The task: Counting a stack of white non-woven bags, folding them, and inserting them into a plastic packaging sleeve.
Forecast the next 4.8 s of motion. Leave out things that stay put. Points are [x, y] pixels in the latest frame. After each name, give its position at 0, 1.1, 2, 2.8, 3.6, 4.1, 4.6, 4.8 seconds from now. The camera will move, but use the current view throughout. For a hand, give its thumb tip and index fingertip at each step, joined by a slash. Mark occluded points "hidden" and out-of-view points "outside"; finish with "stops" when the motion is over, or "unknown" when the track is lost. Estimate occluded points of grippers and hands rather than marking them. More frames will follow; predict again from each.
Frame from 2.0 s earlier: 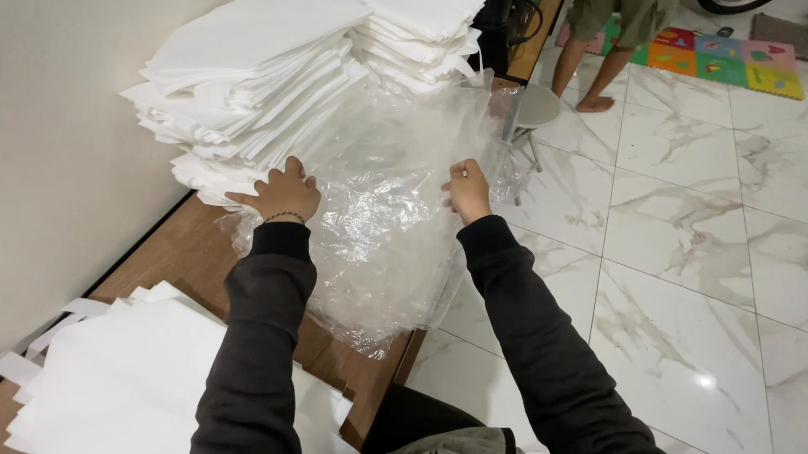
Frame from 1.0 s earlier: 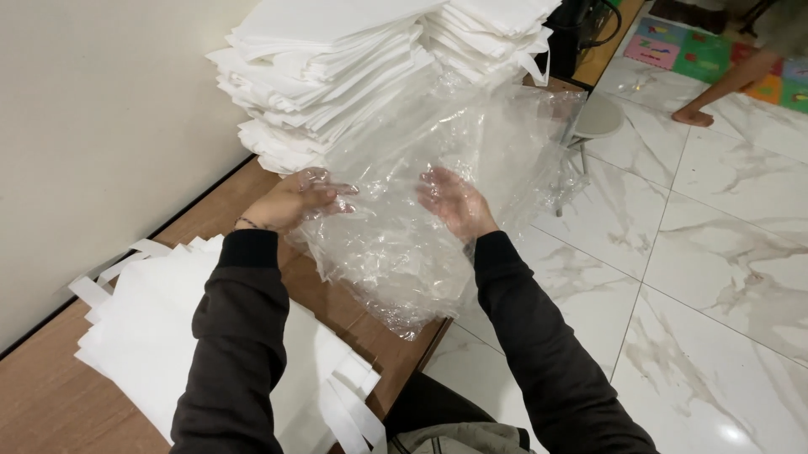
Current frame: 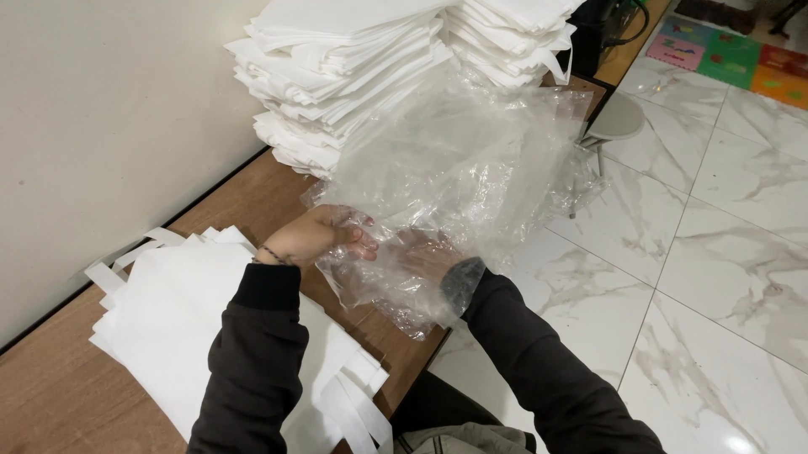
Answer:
clear plastic sleeve: [436, 202] [366, 236] [44, 385] outside outside outside outside outside
left hand: [361, 231]/[375, 225] [248, 224]/[258, 204] outside outside outside outside outside outside
right hand: [414, 279]/[392, 256] [392, 189]/[406, 124] [150, 331]/[157, 288] [129, 433]/[126, 423] [157, 450]/outside [179, 419]/[162, 426] [205, 405]/[126, 397] [187, 413]/[133, 405]

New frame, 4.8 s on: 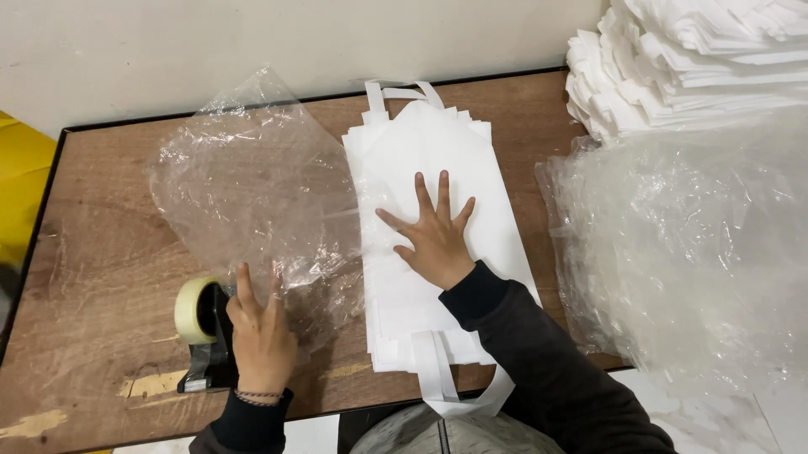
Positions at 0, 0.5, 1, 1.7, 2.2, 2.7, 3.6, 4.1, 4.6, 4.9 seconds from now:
clear plastic sleeve: [259, 199] [257, 202] [256, 199] [257, 194] [250, 192] [239, 182] [216, 208] [225, 209] [225, 207] [238, 206]
bunch of white non-woven bags: [437, 224] [437, 224] [437, 224] [477, 217] [516, 202] [428, 342] [384, 286] [381, 286] [366, 267] [374, 249]
left hand: [255, 329]/[271, 264] [270, 331]/[276, 270] [288, 319]/[260, 260] [266, 278]/[240, 233] [277, 272]/[258, 203] [288, 266]/[262, 191] [293, 305]/[318, 249] [301, 332]/[314, 272] [313, 315]/[332, 267] [308, 334]/[332, 271]
right hand: [397, 246]/[376, 210] [396, 253]/[381, 224] [455, 235]/[468, 214] [543, 264]/[549, 240] [601, 279]/[619, 221] [536, 335]/[505, 285] [450, 278]/[431, 240] [497, 264]/[462, 247] [465, 271]/[461, 242] [475, 262]/[472, 230]

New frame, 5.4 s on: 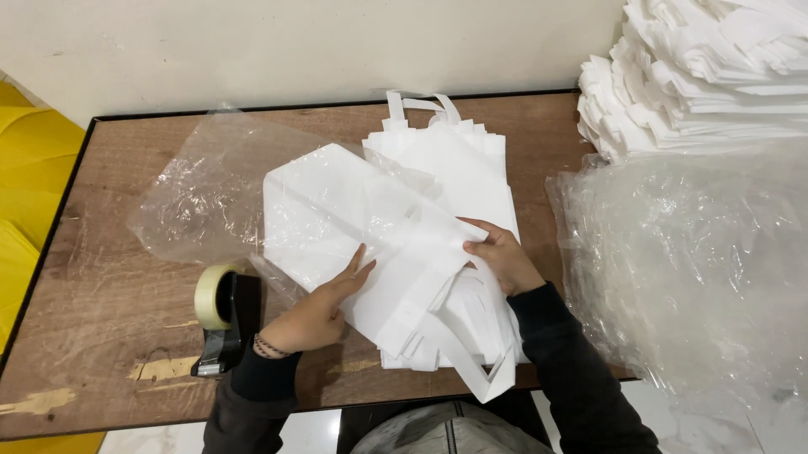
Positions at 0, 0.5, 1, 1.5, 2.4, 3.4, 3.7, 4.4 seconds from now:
clear plastic sleeve: [271, 208] [297, 216] [329, 224] [327, 217] [306, 215] [324, 216] [326, 216] [318, 215]
bunch of white non-woven bags: [366, 242] [322, 223] [335, 199] [335, 198] [313, 211] [321, 211] stops
bunch of white non-woven bags: [461, 199] [461, 199] [461, 199] [461, 199] [461, 199] [461, 199] [464, 225] [508, 225]
left hand: [337, 317]/[377, 262] [370, 304]/[412, 256] [365, 351]/[402, 292] [320, 342]/[348, 291] [333, 356]/[330, 297] [310, 332]/[304, 274] [306, 325]/[315, 270] [308, 319]/[310, 265]
right hand: [466, 249]/[460, 221] [406, 233]/[404, 212] [405, 213]/[422, 199] [408, 230]/[435, 193] [382, 285]/[385, 205] [459, 324]/[435, 310] [477, 283]/[516, 267] [557, 263]/[556, 248]

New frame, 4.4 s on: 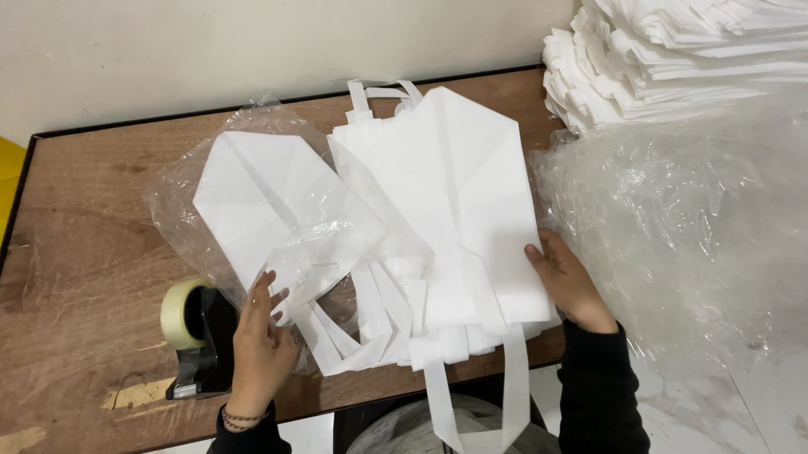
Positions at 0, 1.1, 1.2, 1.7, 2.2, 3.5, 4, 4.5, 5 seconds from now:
clear plastic sleeve: [278, 221] [275, 223] [275, 223] [272, 223] [275, 218] [255, 225] [265, 234] [271, 237] [277, 238]
bunch of white non-woven bags: [470, 214] [508, 209] [502, 198] [485, 209] [635, 339] [452, 312] [411, 307] [345, 277] [291, 237]
left hand: [278, 329]/[274, 274] [284, 328]/[276, 275] [286, 327]/[277, 277] [287, 328]/[278, 270] [304, 318]/[305, 267] [288, 331]/[301, 261] [305, 336]/[328, 278] [328, 350]/[342, 283] [321, 363]/[344, 290]
right hand: [527, 246]/[527, 230] [590, 245]/[598, 229] [579, 251]/[596, 219] [550, 263]/[587, 230] [665, 326]/[678, 299] [574, 303]/[555, 305] [509, 293]/[495, 299] [443, 300]/[435, 270] [370, 235]/[386, 203]

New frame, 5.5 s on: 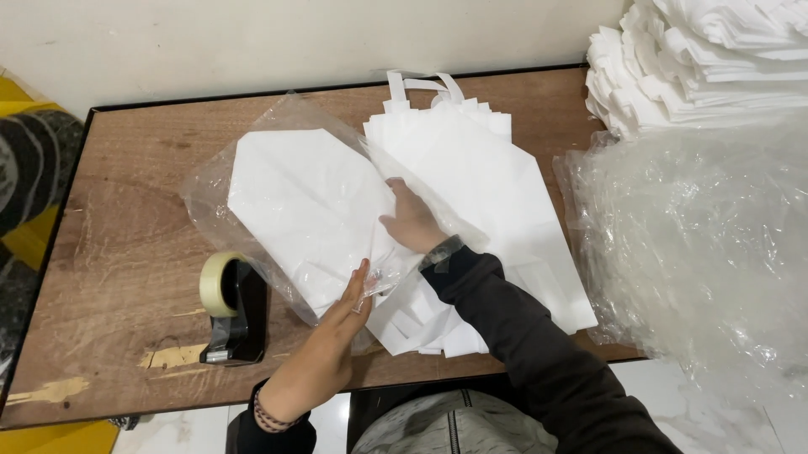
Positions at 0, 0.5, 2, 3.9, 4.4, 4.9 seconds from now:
clear plastic sleeve: [322, 212] [325, 211] [279, 185] [295, 187] [291, 185] [243, 210]
bunch of white non-woven bags: [316, 212] [321, 212] [276, 189] [268, 193] stops
bunch of white non-woven bags: [508, 230] [508, 230] [508, 230] [569, 246] [558, 244] hidden
left hand: [346, 345]/[375, 285] [335, 354]/[371, 283] [314, 309]/[311, 253] [324, 299]/[331, 244] [322, 299]/[329, 247] [301, 309]/[300, 251]
right hand: [383, 216]/[390, 181] [414, 228]/[408, 199] [377, 249]/[358, 230] [630, 312]/[618, 293] [595, 302]/[611, 278] unknown

